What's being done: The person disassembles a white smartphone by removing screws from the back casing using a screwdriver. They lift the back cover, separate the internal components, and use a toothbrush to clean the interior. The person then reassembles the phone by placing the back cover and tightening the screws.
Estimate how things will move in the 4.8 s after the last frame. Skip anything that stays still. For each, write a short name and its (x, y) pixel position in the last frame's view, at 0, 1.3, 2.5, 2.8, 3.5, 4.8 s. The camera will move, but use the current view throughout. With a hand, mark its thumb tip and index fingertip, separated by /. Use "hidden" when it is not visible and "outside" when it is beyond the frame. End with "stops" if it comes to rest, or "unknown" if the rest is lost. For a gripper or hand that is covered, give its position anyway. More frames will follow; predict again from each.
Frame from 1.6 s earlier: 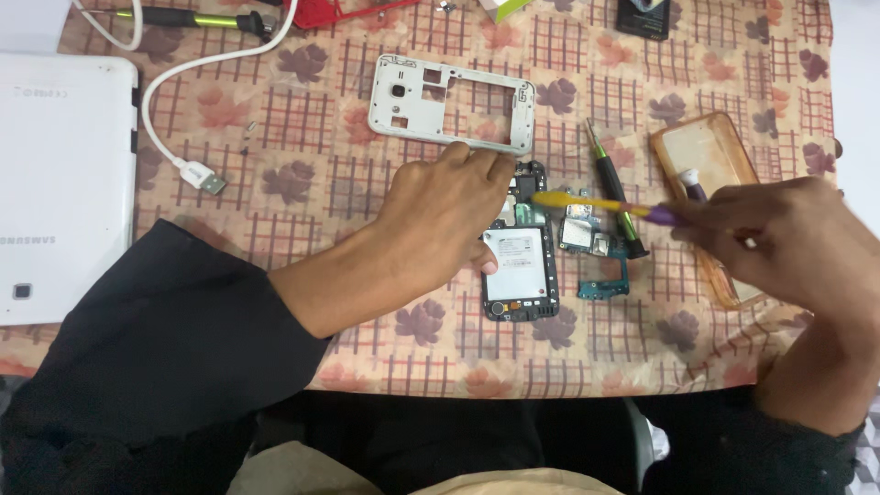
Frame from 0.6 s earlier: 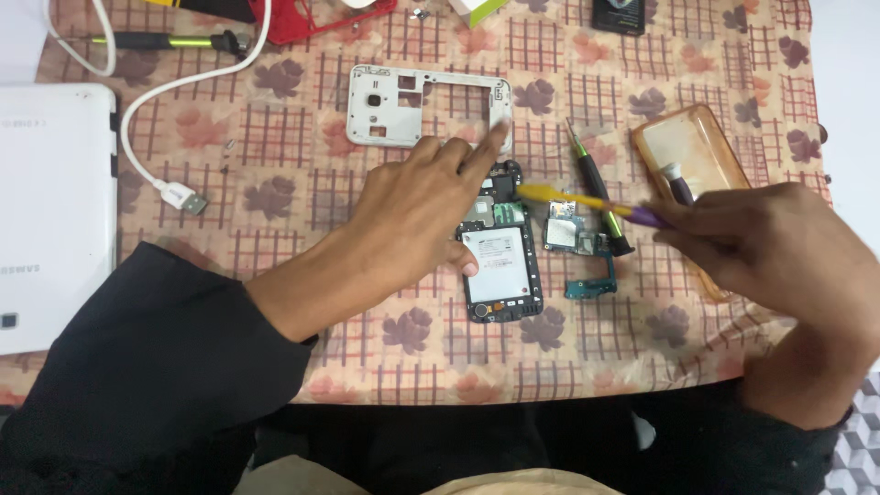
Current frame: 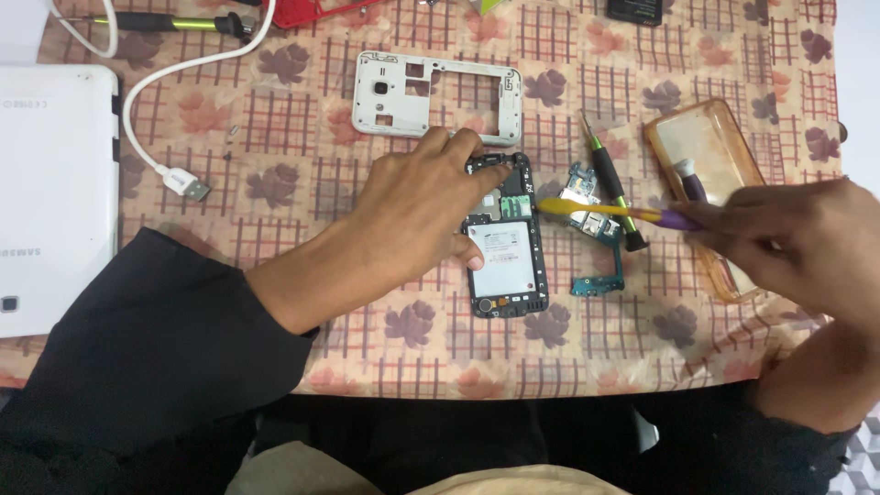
yellow and purple toothbrush: (653, 216) (608, 257) (618, 175) stops
teal L-shaped circuit board: (605, 282) (605, 282) (621, 310) (549, 311) (526, 312) (514, 316)
left hand: (466, 271)/(503, 165) (469, 268)/(497, 169) (475, 280)/(499, 172) (475, 276)/(493, 175) (477, 280)/(489, 175) (499, 306)/(511, 174)
right hand: (696, 250)/(694, 244) (662, 263)/(646, 247) (647, 314)/(636, 292) (581, 329)/(584, 317) (556, 321)/(542, 318) (552, 332)/(532, 318)

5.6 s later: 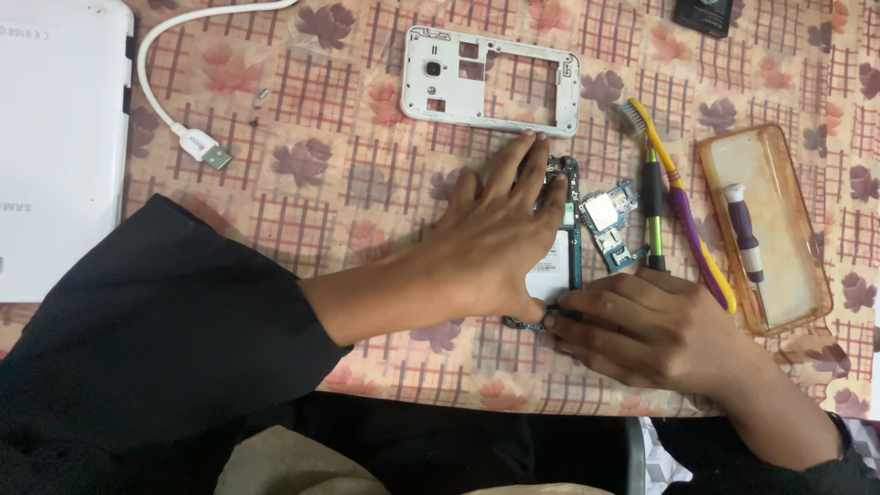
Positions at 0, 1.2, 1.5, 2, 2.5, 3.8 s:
black smartphone body: (555, 249) (555, 249) (557, 268) (554, 278) (551, 290) (547, 290)
teal L-shaped circuit board: (539, 323) (558, 316) (562, 331) (557, 344) (557, 358) (557, 358)
phone motherboard with silver shields: (609, 223) (609, 223) (611, 223) (619, 234) (620, 219) (566, 239)
left hand: (522, 316)/(551, 176) (522, 328)/(559, 189) (533, 341)/(576, 203) (547, 309)/(573, 202) (588, 257)/(597, 183) (532, 243)/(539, 194)
right hand: (576, 343)/(557, 327) (604, 288)/(614, 283) (611, 267)/(628, 218) (617, 265)/(629, 217) (655, 236)/(665, 227) (644, 250)/(639, 240)

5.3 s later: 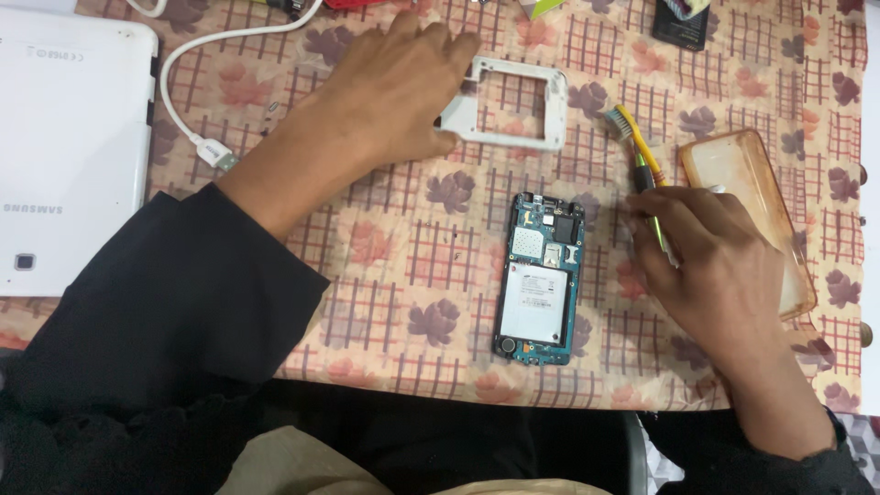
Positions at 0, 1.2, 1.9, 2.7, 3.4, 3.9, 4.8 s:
black smartphone body: (540, 279) (540, 279) (540, 279) (540, 279) (540, 279) (540, 279) (582, 317)
white phone back casing: (484, 100) (550, 290) (547, 301) (541, 278) (543, 278) (537, 286) (592, 307)
left hand: (437, 143)/(456, 41) (521, 224)/(534, 173) (527, 225)/(530, 190) (508, 210)/(508, 198) (482, 243)/(570, 192) (527, 288)/(549, 192) (601, 273)/(581, 252)
right hand: (643, 224)/(637, 198) (574, 335)/(531, 357) (559, 402)/(538, 353) (554, 364)/(546, 333) (567, 379)/(541, 355) (572, 402)/(542, 363) (636, 284)/(621, 266)

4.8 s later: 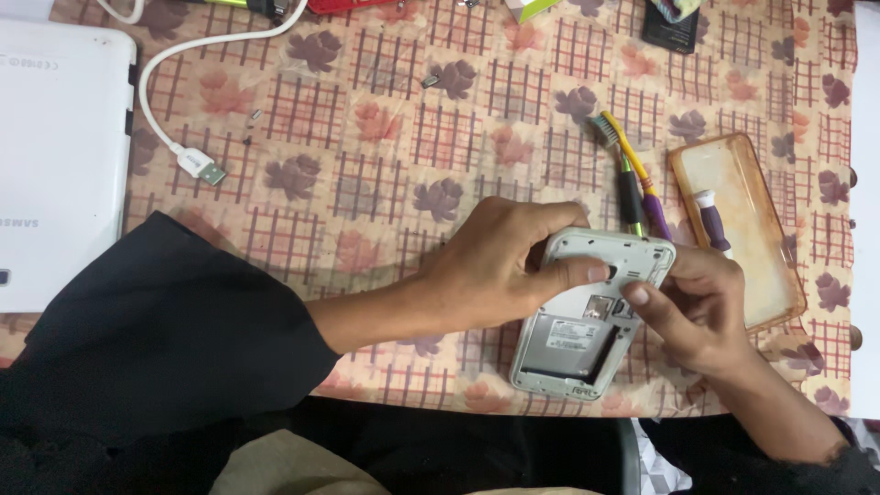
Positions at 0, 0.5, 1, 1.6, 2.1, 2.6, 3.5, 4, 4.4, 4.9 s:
black smartphone body: (580, 327) (594, 287) (652, 196) (585, 226) (547, 262) (526, 254) stops
white phone back casing: (590, 313) (614, 266) (665, 169) (592, 210) (545, 255) (528, 236) stops
green and black screwdriver: (631, 203) (631, 203) (631, 203) (631, 203) (631, 203) (711, 273) (749, 343) (719, 369) (720, 376) (716, 377)
left hand: (600, 280)/(579, 258) (601, 275)/(598, 257) (603, 288)/(614, 246) (577, 194)/(555, 129) (551, 211)/(537, 154) (430, 182)/(426, 213) (604, 310)/(622, 269) (601, 327)/(633, 289) (594, 327)/(627, 287) (594, 312)/(633, 284)
right hand: (635, 289)/(619, 271) (684, 263)/(655, 241) (638, 275)/(641, 239) (611, 303)/(617, 217) (661, 239)/(639, 243) (729, 271)/(802, 242) (759, 321)/(766, 309) (738, 352)/(755, 375) (721, 374)/(749, 387) (724, 392)/(762, 374)

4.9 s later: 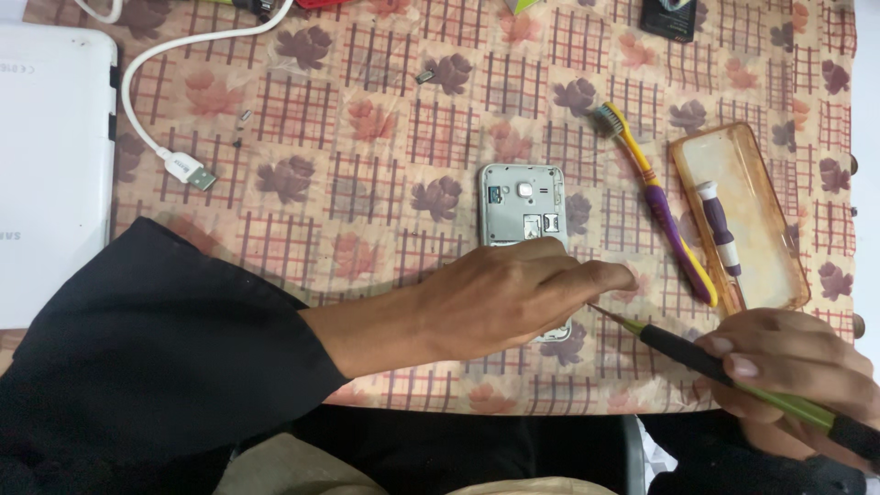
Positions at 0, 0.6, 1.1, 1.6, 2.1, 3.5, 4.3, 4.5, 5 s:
green and black screwdriver: (711, 367) (693, 376) (689, 372) (687, 341) (641, 346) (611, 361) (614, 357) (617, 363) (619, 349)
left hand: (589, 304)/(628, 276) (581, 300)/(634, 277) (579, 301)/(633, 275) (600, 357)/(620, 265) (591, 254)/(596, 225) (406, 230)/(406, 237) (537, 247)/(568, 259) (550, 269)/(600, 263) (560, 290)/(584, 281)
right hand: (718, 380)/(756, 362) (706, 391)/(735, 374) (676, 382)/(716, 362) (662, 347)/(685, 310) (769, 353)/(636, 342) (698, 397)/(618, 345) (722, 391)/(615, 343) (713, 401)/(606, 350) (688, 377)/(599, 341)

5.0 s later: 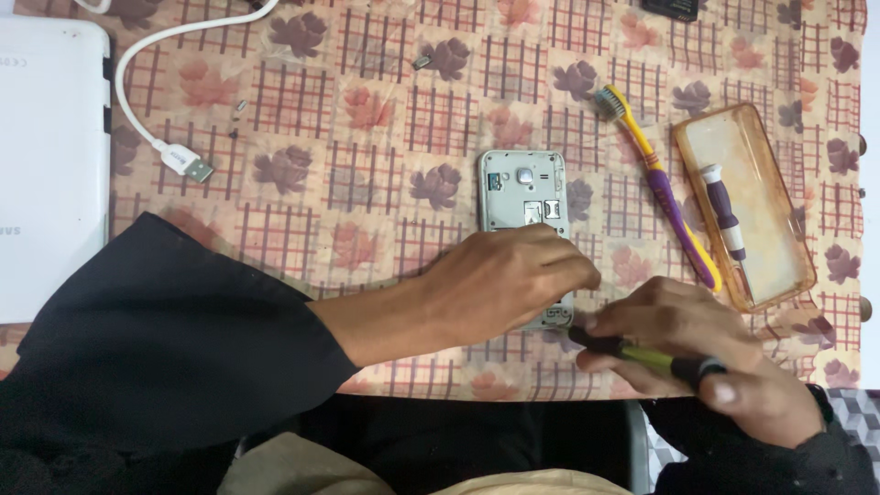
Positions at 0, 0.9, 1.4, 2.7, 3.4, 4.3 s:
green and black screwdriver: (619, 348) (724, 356) (719, 357) (670, 356) (646, 348) (631, 348)
left hand: (559, 288)/(584, 278) (587, 293)/(608, 251) (589, 300)/(613, 265) (586, 287)/(600, 247) (596, 273)/(611, 239) (427, 214)/(432, 223)
right hand: (688, 375)/(599, 339) (666, 342)/(757, 341) (667, 328)/(728, 333) (704, 372)/(657, 331) (637, 353)/(668, 333) (631, 389)/(690, 364)

